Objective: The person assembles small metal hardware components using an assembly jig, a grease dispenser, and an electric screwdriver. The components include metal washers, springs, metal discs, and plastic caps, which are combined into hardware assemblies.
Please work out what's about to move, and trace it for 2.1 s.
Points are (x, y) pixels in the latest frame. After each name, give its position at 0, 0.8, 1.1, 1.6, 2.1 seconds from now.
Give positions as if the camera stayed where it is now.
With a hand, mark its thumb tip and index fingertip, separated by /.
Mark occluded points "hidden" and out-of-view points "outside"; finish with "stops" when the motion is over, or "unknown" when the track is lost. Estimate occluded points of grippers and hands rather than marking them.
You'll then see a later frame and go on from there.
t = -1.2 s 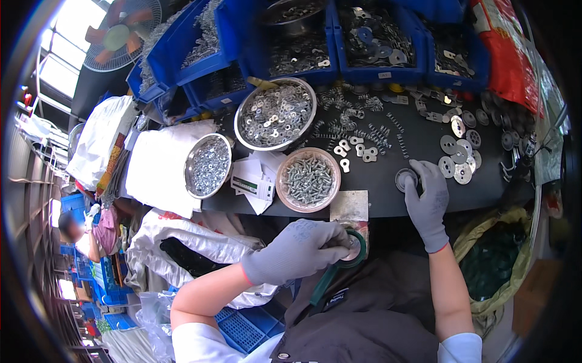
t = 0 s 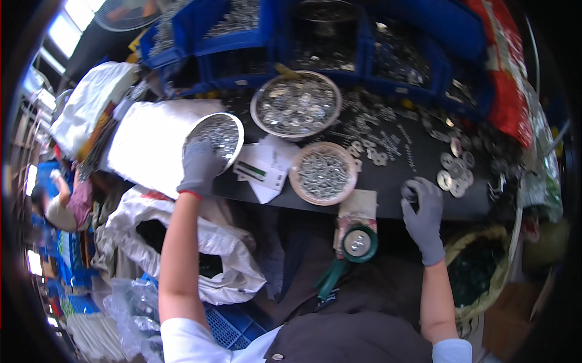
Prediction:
round grey plastic cap: (411, 193) (366, 247) (366, 250) (367, 240) (367, 249)
left hand: (218, 150)/(210, 148) (350, 242)/(358, 237) (341, 251)/(354, 247) (318, 230)/(319, 218) (341, 250)/(339, 246)
right hand: (407, 202)/(411, 183) (358, 258)/(362, 233) (358, 262)/(358, 235) (388, 253)/(396, 218) (354, 268)/(362, 228)

